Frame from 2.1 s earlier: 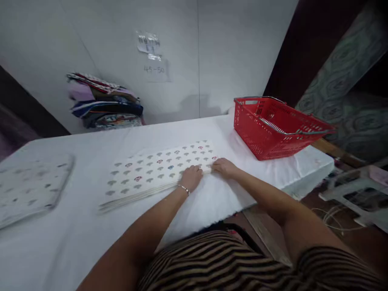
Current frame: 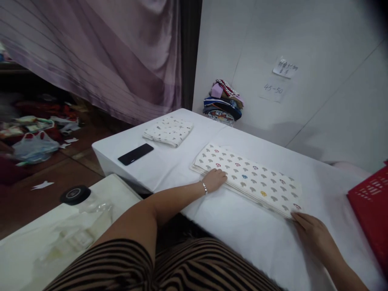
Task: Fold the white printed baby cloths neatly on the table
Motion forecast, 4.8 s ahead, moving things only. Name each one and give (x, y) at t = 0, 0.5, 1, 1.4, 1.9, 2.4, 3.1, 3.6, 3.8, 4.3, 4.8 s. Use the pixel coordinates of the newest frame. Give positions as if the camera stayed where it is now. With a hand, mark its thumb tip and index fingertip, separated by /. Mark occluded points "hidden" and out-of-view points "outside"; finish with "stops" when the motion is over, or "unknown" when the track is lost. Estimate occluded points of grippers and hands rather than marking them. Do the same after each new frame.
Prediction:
left hand: (222, 180)/(225, 181) (189, 166)/(193, 164) (196, 164)/(193, 167) (197, 164)/(193, 166) (195, 164)/(192, 167) (195, 163)/(192, 162) (199, 160)/(195, 159) (199, 171)/(194, 164) (199, 172)/(194, 164) (198, 169)/(192, 163) (202, 166)/(205, 166)
right hand: (295, 223)/(291, 215) (286, 220)/(280, 211) (274, 215)/(270, 207) (273, 214)/(270, 205) (274, 216)/(270, 206) (285, 213)/(281, 208) (292, 206)/(299, 211) (308, 221)/(311, 219) (301, 212)/(303, 204) (237, 167)/(240, 160) (249, 170)/(252, 165)

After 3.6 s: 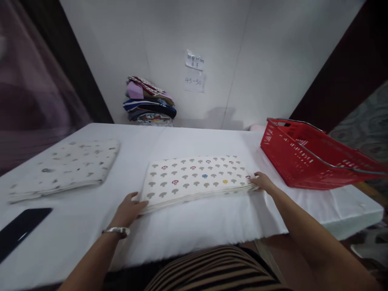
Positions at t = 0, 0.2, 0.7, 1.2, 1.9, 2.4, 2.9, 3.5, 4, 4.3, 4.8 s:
white mushroom-print baby cloth: (198, 178) (196, 178) (200, 178) (197, 176) (208, 171) (238, 161) (234, 163) (233, 165) (236, 169) stops
left hand: (149, 199)/(139, 193) (148, 200)/(139, 193) (146, 197)/(137, 193) (148, 193)/(155, 189) (174, 165)/(180, 155) (244, 165)/(244, 158) (248, 165)/(249, 159) (256, 175)/(250, 168) (222, 172)/(216, 164) (222, 175)/(216, 166) (221, 162)/(214, 154)
right hand: (251, 180)/(252, 177) (245, 177)/(244, 170) (189, 170)/(190, 160) (201, 166)/(202, 159) (199, 163)/(197, 158) unknown

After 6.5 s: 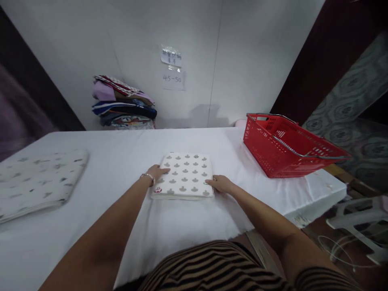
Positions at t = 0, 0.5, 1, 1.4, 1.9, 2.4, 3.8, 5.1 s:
left hand: (171, 167)/(163, 165) (183, 187)/(179, 176) (181, 184)/(180, 177) (177, 161)/(174, 155) (177, 161)/(173, 155) (178, 162)/(175, 156) (207, 169)/(207, 171) (207, 168)/(205, 172)

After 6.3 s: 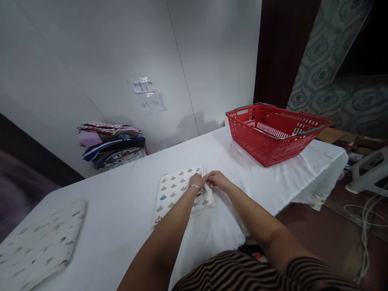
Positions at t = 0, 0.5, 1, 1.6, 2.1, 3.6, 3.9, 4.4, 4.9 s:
left hand: (207, 176)/(202, 180) (204, 180)/(202, 179) (208, 183)/(202, 179) (211, 185)/(205, 181) (224, 221)/(222, 204) (176, 183)/(171, 177) (175, 184)/(171, 177) unknown
right hand: (208, 180)/(207, 179) (209, 181)/(209, 181) (207, 179)/(207, 180) (197, 171)/(202, 172) (193, 176)/(192, 167) (189, 179)/(194, 168) (192, 176)/(197, 168) (198, 171)/(203, 163) (198, 174)/(193, 171)

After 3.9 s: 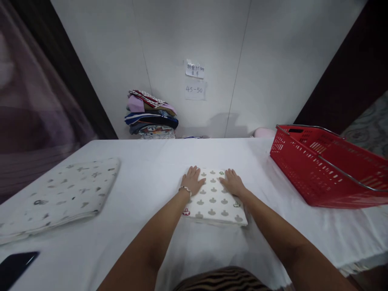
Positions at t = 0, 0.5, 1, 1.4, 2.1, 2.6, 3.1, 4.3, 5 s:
white mushroom-print baby cloth: (213, 196) (212, 195) (214, 195) (208, 167) (199, 203) stops
right hand: (222, 177)/(228, 170) (230, 175)/(235, 168) (232, 179)/(225, 173) (238, 156)/(233, 150) (233, 221)/(222, 213) (230, 216)/(219, 212) (229, 226)/(220, 219) (199, 185)/(206, 172) (199, 194)/(205, 179)

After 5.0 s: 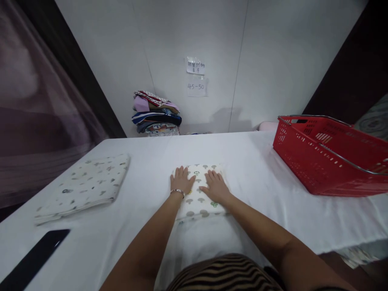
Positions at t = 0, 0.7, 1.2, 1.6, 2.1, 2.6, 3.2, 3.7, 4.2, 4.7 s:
white mushroom-print baby cloth: (201, 192) (201, 192) (199, 193) (197, 190) (183, 188) (185, 187) (203, 199) (205, 198) (200, 177) (199, 178)
left hand: (194, 176)/(187, 168) (198, 194)/(191, 182) (184, 189)/(178, 181) (176, 179)/(173, 172) (189, 201)/(187, 189) (192, 224)/(192, 207) (173, 222)/(173, 206) (181, 177)/(178, 184) (181, 162)/(177, 165) (180, 183)/(176, 193)
right hand: (200, 184)/(206, 171) (200, 187)/(206, 174) (221, 178)/(225, 169) (220, 185)/(227, 178) (217, 171)/(215, 169) unknown

